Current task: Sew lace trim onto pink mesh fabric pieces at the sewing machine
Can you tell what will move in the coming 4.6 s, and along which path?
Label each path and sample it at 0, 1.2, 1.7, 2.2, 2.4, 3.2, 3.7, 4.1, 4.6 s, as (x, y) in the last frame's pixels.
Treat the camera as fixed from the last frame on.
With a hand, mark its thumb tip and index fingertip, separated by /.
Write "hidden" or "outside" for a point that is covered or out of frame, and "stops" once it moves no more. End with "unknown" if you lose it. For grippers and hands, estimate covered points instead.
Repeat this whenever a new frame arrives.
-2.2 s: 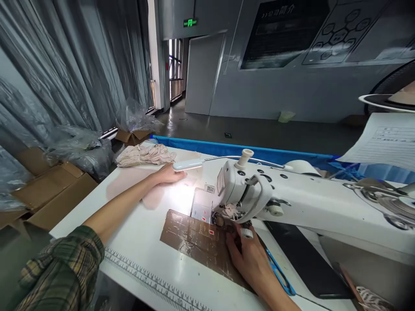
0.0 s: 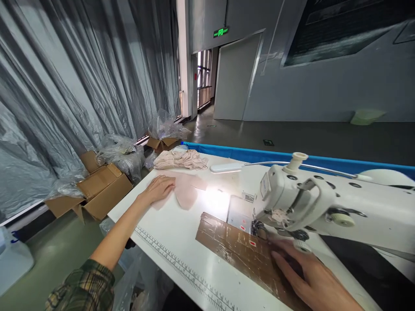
sheer pink mesh fabric piece: (162, 192) (222, 214) (228, 218) (257, 261) (259, 264) (235, 249) (231, 244) (233, 246) (232, 252)
left hand: (173, 186)/(175, 188) (237, 209)/(235, 210) (240, 217)/(243, 216) (238, 257)/(245, 248) (239, 257)/(246, 248) (234, 249)/(235, 231) (231, 229)/(230, 212) (230, 239)/(233, 235) (231, 287)/(231, 285)

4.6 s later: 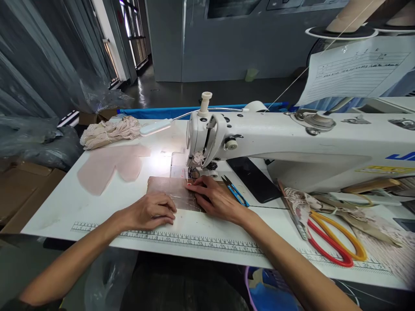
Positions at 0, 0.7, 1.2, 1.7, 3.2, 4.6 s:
sheer pink mesh fabric piece: (174, 197) (174, 195) (173, 194) (180, 193) (181, 180) (183, 181)
left hand: (174, 222)/(174, 221) (174, 223)/(175, 222) (175, 221)/(173, 222) (178, 193)/(181, 190) (186, 183)/(187, 175) (186, 175)/(183, 175)
right hand: (197, 195)/(183, 188) (197, 198)/(184, 190) (199, 203)/(185, 195) (199, 205)/(185, 201) (199, 196)/(186, 190) (197, 191)/(188, 182)

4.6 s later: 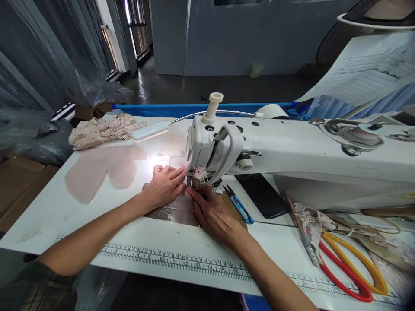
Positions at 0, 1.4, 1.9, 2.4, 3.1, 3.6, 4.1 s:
sheer pink mesh fabric piece: (180, 190) (181, 199) (186, 200) (185, 204) (183, 195) (182, 192) (179, 182)
left hand: (184, 183)/(181, 182) (177, 205)/(176, 209) (180, 210)/(182, 211) (181, 213)/(182, 214) (174, 221)/(177, 217) (176, 217)/(180, 207) (179, 214)/(184, 197)
right hand: (195, 203)/(186, 190) (185, 214)/(183, 214) (202, 195)/(193, 191) (198, 200)/(187, 190) (196, 204)/(186, 195) (195, 200)/(187, 190) (195, 201)/(187, 190)

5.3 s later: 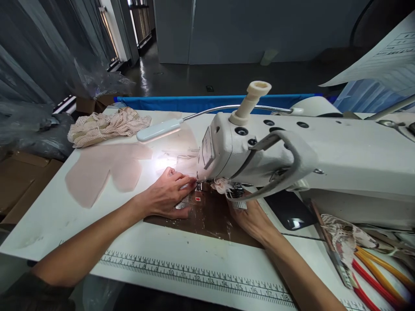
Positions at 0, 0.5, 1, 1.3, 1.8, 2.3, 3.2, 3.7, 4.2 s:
sheer pink mesh fabric piece: (183, 171) (183, 167) (181, 166) (177, 154) (177, 155) (175, 148) stops
sheer pink mesh fabric piece: hidden hidden hidden hidden hidden hidden hidden (97, 175) (111, 190)
stitched pale pink mesh pieces: (178, 141) (178, 141) (179, 142) (165, 119) (169, 139) stops
left hand: (192, 207)/(191, 190) (191, 198)/(195, 177) (190, 142)/(183, 152) (182, 130)/(179, 130) (173, 150)/(178, 146) (158, 143)/(159, 142) (129, 146)/(131, 141) (87, 161)/(91, 160) (128, 181)/(133, 182)
right hand: (224, 190)/(219, 197) (218, 198)/(212, 194) (216, 199)/(209, 194) (216, 197)/(211, 191) (215, 195)/(210, 183) (215, 195)/(209, 183) (215, 195)/(209, 185) (215, 194)/(209, 180) (210, 202)/(204, 191)

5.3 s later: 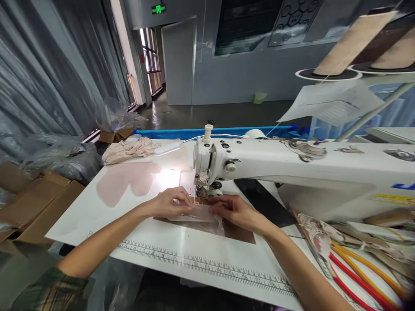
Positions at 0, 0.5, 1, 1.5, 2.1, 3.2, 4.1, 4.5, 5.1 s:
sheer pink mesh fabric piece: (198, 216) (192, 207) (195, 209) (203, 223) (184, 214) (181, 209) (182, 209) (181, 208) (187, 203)
left hand: (192, 209)/(189, 210) (180, 182)/(175, 186) (180, 183)/(175, 187) (185, 228)/(182, 217) (178, 196)/(180, 202) (175, 201)/(172, 185) (176, 199)/(172, 186) (174, 192)/(172, 183) (193, 199)/(192, 195)
right hand: (211, 208)/(207, 206) (209, 197)/(210, 203) (206, 196)/(207, 200) (220, 226)/(221, 225) (191, 205)/(195, 211) (203, 212)/(192, 205) (206, 220)/(193, 216) (206, 223)/(193, 220) (205, 215)/(194, 209)

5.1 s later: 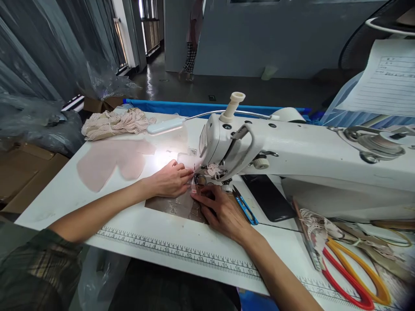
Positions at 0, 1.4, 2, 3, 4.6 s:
sheer pink mesh fabric piece: (184, 190) (184, 185) (187, 184) (187, 182) (182, 166)
left hand: (190, 187)/(188, 181) (190, 190)/(191, 180) (192, 191)/(189, 190) (190, 201)/(185, 199) (187, 191)/(191, 181)
right hand: (202, 205)/(190, 197) (202, 202)/(191, 195) (202, 198)/(193, 187) (201, 200)/(193, 187) (214, 183)/(211, 190)

